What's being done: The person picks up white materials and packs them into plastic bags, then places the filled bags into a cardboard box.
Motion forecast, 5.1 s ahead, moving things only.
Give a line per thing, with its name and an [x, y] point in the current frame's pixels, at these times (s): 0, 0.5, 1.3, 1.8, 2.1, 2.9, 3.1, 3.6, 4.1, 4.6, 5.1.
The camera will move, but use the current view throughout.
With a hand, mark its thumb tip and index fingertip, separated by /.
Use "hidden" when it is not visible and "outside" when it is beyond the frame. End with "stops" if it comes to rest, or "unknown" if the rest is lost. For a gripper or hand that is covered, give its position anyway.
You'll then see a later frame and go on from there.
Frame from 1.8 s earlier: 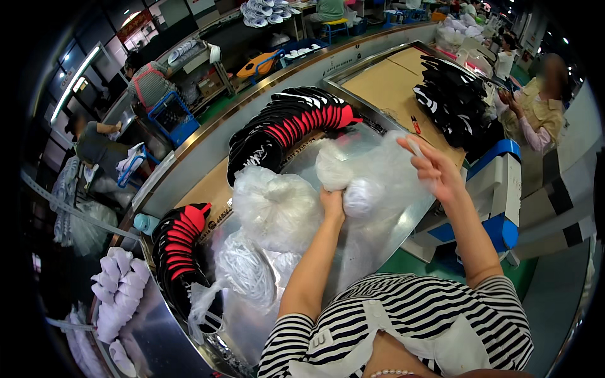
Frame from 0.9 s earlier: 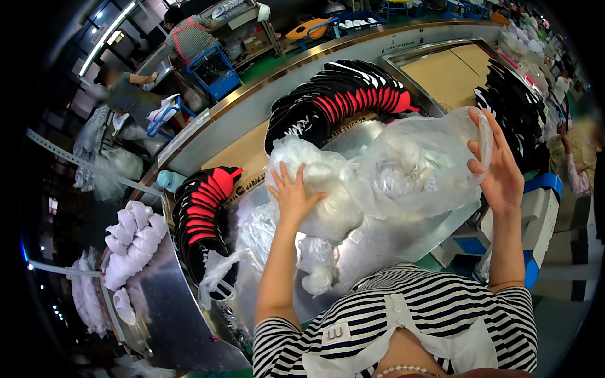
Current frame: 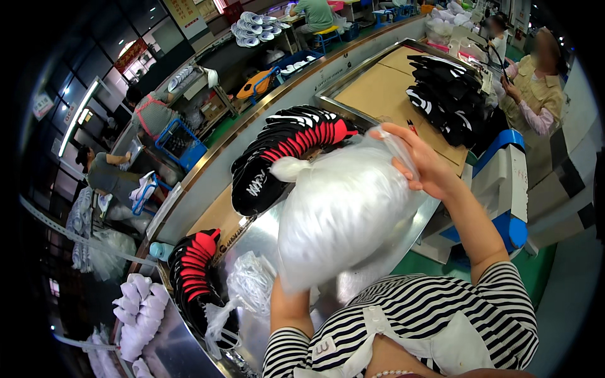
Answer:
translucent white carrier bag: [388, 161] [365, 196] [349, 189] [348, 192] [351, 187] [368, 169] [344, 174] [346, 190] [362, 198] [369, 204] [399, 206]
large knotted bag of white material: [338, 215] [368, 182] hidden hidden hidden hidden hidden hidden hidden hidden hidden
bag of white shoelaces: [251, 282] [251, 282] [251, 282] [243, 280] [271, 247] [401, 179] [402, 182] [405, 190] [413, 183] [401, 197] [414, 197]
left hand: [301, 193]/[311, 182] [357, 166]/[348, 164] [268, 296]/[229, 282] [248, 300]/[238, 296] [247, 270]/[237, 254] [407, 149]/[410, 147] [407, 168]/[405, 164] [402, 190]/[405, 172] [409, 188]/[407, 179] [306, 286]/[284, 272] [381, 195]/[376, 184]
right hand: [417, 149]/[386, 128] [438, 183]/[399, 139] [437, 175]/[407, 129] [426, 172]/[397, 127] [426, 167]/[392, 123] [478, 161]/[441, 103] [456, 142]/[405, 90] [456, 190]/[392, 120] [484, 168]/[446, 104] [489, 173]/[432, 107] [481, 268]/[420, 174]

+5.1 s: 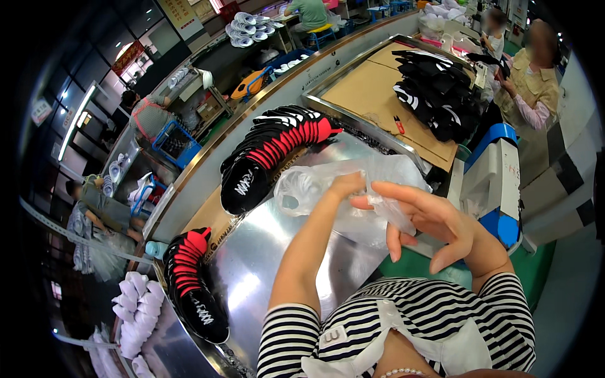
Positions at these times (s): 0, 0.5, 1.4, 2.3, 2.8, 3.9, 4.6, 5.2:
translucent white carrier bag: [354, 198] [360, 195] [274, 327] [255, 354] [279, 334] [269, 340] [246, 341] [259, 321]
left hand: [369, 190]/[366, 180] [295, 204]/[285, 200] outside/[133, 352] [214, 362]/[213, 358] [264, 310]/[258, 302] [246, 324]/[241, 318] [248, 346]/[245, 346] [249, 346]/[245, 338]
right hand: [442, 268]/[384, 167] [476, 210]/[422, 132] [284, 365]/[172, 289] [246, 323]/[245, 322] [279, 295]/[266, 288] [251, 310]/[239, 316] [255, 328]/[263, 322] [259, 330]/[265, 330]

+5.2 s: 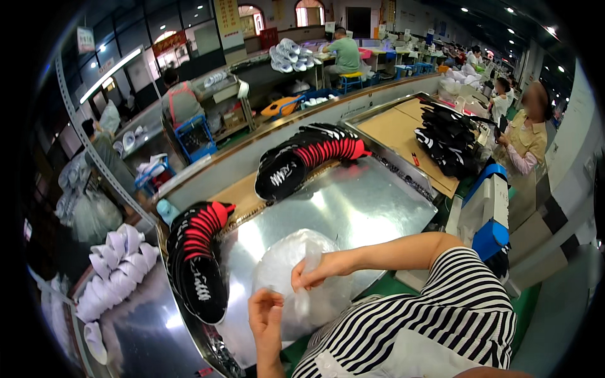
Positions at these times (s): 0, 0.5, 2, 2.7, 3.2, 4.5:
translucent white carrier bag: [301, 274] [303, 278] [346, 253] [320, 247] [425, 259] [345, 372]
left hand: [283, 303]/[279, 293] [295, 289]/[290, 283] [322, 294]/[317, 292] [298, 261]/[290, 250] [439, 254]/[439, 240] [364, 351]/[363, 348]
right hand: [298, 285]/[299, 292] [317, 281]/[309, 280] [335, 262]/[336, 255] [382, 205]/[377, 204] [431, 202]/[424, 208] [366, 329]/[367, 341]

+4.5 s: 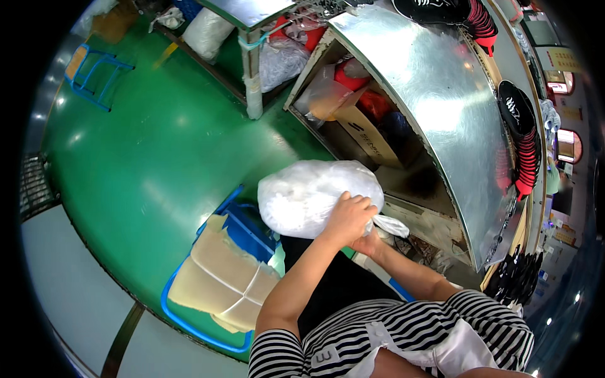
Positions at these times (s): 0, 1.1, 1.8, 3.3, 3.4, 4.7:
translucent white carrier bag: [317, 197] [383, 110] [376, 105] [376, 105] [376, 105] hidden
large clear plastic bag: hidden hidden [357, 84] [315, 177] [317, 182] [468, 165]
crumpled translucent plastic bag: hidden hidden hidden [320, 131] [314, 139] [498, 97]
left hand: [362, 219]/[371, 216] [355, 195]/[356, 193] [336, 168]/[327, 160] [321, 189]/[308, 188] [320, 191]/[308, 189] [397, 264]/[386, 207]
right hand: [365, 209]/[344, 213] [378, 92]/[381, 88] [362, 106]/[361, 103] [345, 137]/[347, 136] [344, 141]/[346, 140] [505, 73]/[470, 54]

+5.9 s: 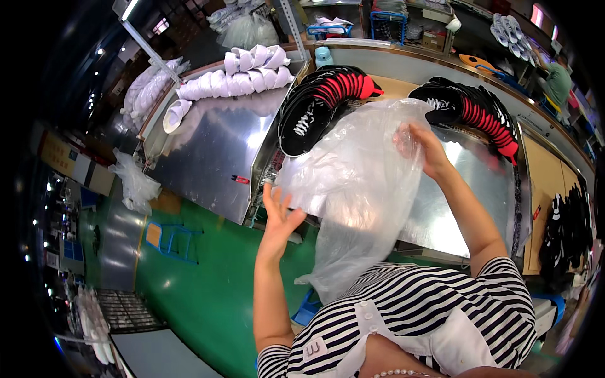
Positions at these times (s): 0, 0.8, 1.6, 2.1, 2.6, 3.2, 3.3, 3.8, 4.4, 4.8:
large clear plastic bag: [359, 184] [280, 283] [215, 271] [244, 306] [246, 287] [302, 302] [302, 303] [254, 296] [256, 321] [292, 298]
left hand: [309, 217]/[282, 185] [284, 348]/[284, 346] [249, 320]/[250, 306] [219, 329]/[221, 326] [241, 326]/[241, 321] [316, 349]/[292, 336] [320, 352]/[307, 337] [303, 289]/[294, 280] [278, 299]/[277, 280] [353, 321]/[360, 305]
right hand: [411, 128]/[399, 128] [337, 252]/[337, 251] [226, 151]/[221, 164] [273, 239]/[269, 240] [264, 231]/[261, 223] [367, 277]/[357, 270] [369, 280]/[357, 272] [286, 287]/[291, 278] [296, 280]/[286, 283] [292, 286]/[281, 283]

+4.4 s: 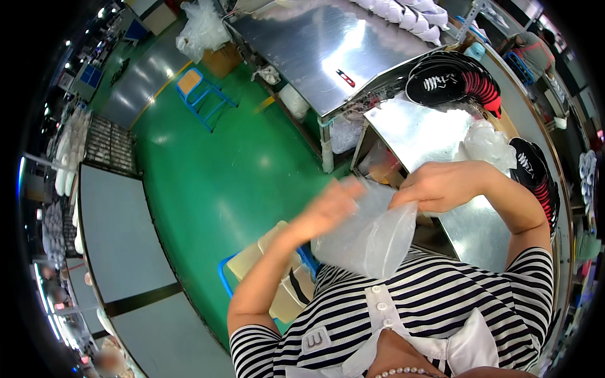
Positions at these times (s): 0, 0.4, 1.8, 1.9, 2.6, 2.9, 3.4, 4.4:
large clear plastic bag: [369, 232] [383, 225] [422, 217] [430, 229] [476, 238] [515, 247] [514, 224] [514, 224]
crumpled translucent plastic bag: [487, 146] [487, 146] [487, 146] [487, 146] [487, 146] [492, 151] [481, 145] [353, 168]
left hand: [353, 215]/[360, 195] [381, 280]/[391, 269] [382, 221]/[382, 180] [401, 241]/[406, 212] [448, 206]/[443, 206] [490, 167]/[494, 143] [458, 129]/[460, 127] [299, 228]/[290, 204]
right hand: [416, 210]/[399, 206] [396, 212]/[381, 202] [418, 234]/[404, 240] [420, 240]/[406, 246] [476, 221]/[475, 212] [503, 214]/[500, 215] [515, 189]/[525, 157] [434, 112]/[434, 128]

